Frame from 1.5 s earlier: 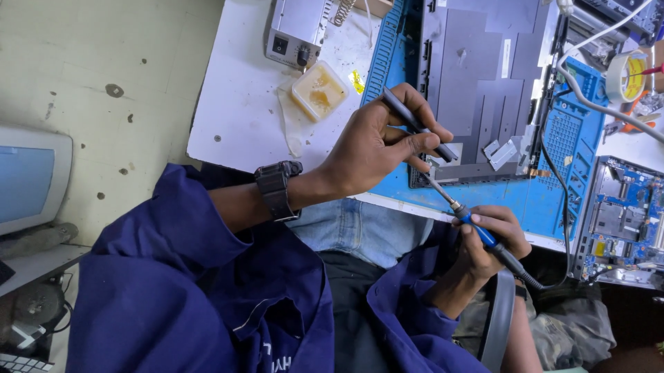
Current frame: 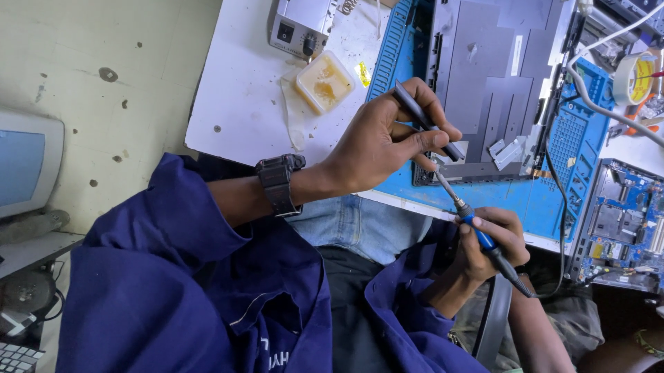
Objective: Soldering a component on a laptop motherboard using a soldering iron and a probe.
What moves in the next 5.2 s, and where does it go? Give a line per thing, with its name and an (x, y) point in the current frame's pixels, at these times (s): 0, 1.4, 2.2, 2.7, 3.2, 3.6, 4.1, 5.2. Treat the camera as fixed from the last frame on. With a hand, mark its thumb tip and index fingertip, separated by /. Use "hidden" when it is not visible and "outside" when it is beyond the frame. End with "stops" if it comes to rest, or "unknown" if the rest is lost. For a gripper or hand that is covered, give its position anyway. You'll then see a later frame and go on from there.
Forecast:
blue-handled soldering iron: (481, 235) (487, 237) (513, 207) (514, 210) (520, 202) (519, 210) stops
black pen-shaped probe: (427, 122) (427, 121) (418, 119) (417, 109) (422, 119) (437, 119) (443, 116) (443, 117)
left hand: (449, 135)/(440, 127) (448, 134)/(439, 124) (441, 133)/(433, 124) (439, 125)/(431, 116) (443, 135)/(435, 117) (458, 137)/(448, 119) (462, 135)/(456, 116) (461, 137)/(458, 118)
right hand: (465, 224)/(476, 221) (473, 232)/(486, 229) (519, 216)/(520, 203) (505, 200)/(508, 204) (501, 194)/(503, 193) (502, 200)/(502, 198) (495, 199)/(497, 198) (500, 201)/(504, 203)

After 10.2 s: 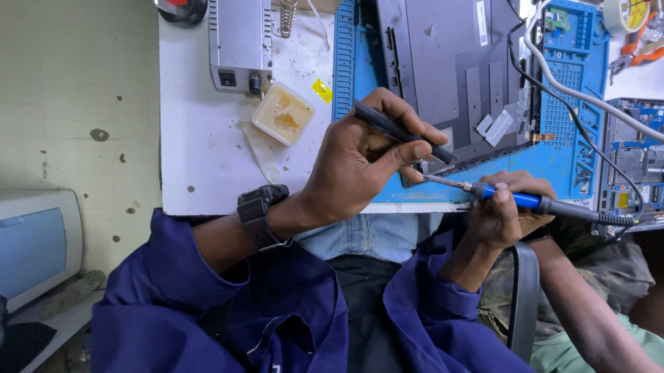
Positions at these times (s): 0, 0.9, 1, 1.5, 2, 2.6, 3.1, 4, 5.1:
blue-handled soldering iron: (520, 199) (529, 197) (526, 201) (523, 193) (523, 191) (520, 189) (521, 190) (511, 215) (513, 217)
right hand: (499, 185)/(506, 188) (515, 191)/(514, 184) (515, 206)/(513, 192) (510, 194)/(512, 188) (509, 178)/(511, 185) (507, 174)/(511, 183) (508, 172)/(510, 183) (491, 204)/(488, 198) (491, 203)/(493, 200)

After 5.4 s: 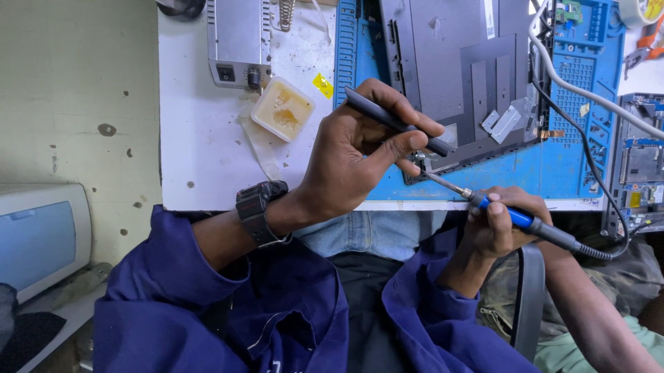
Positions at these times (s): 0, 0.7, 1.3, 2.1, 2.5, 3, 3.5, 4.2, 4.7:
blue-handled soldering iron: (516, 217) (515, 216) (514, 214) (522, 216) (518, 218) (496, 227) stops
right hand: (493, 199)/(494, 198) (493, 199)/(494, 196) (492, 198)/(494, 196) (509, 205)/(504, 201) (497, 209)/(502, 200) (475, 212)/(482, 209) stops

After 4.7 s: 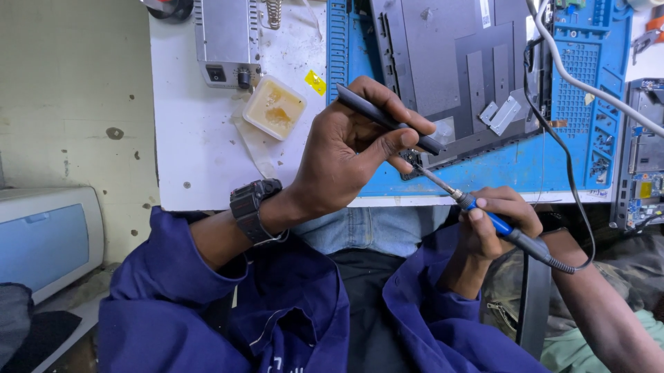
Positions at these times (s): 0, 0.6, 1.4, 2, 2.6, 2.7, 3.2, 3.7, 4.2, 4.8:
blue-handled soldering iron: (495, 221) (492, 220) (520, 217) (512, 209) (509, 207) (512, 207) (510, 233) (488, 232) (499, 236) (514, 206)
right hand: (474, 207)/(480, 204) (469, 206)/(476, 204) (496, 207)/(501, 198) (486, 197)/(490, 194) (484, 195)/(489, 193) (487, 194)/(492, 193) (490, 214)/(494, 212) (468, 215)/(474, 212) (479, 219)/(485, 214) (490, 193)/(493, 191)

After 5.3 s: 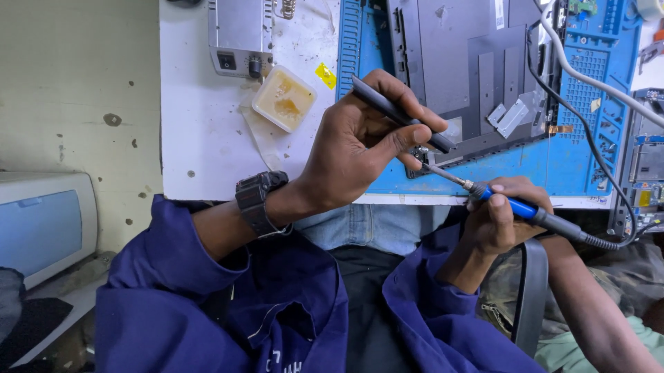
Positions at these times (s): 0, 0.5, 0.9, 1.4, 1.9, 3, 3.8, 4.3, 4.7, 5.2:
blue-handled soldering iron: (517, 206) (518, 207) (524, 206) (524, 211) (506, 212) (505, 213) (507, 214) (522, 214) (516, 214) (514, 213)
right hand: (494, 192)/(497, 191) (495, 192)/(496, 190) (504, 190)/(506, 191) (504, 202)/(512, 195) (481, 202)/(489, 196) (482, 203)/(486, 198) (484, 205)/(489, 200) (501, 203)/(506, 197) (508, 205)/(505, 201) (502, 200)/(502, 200)

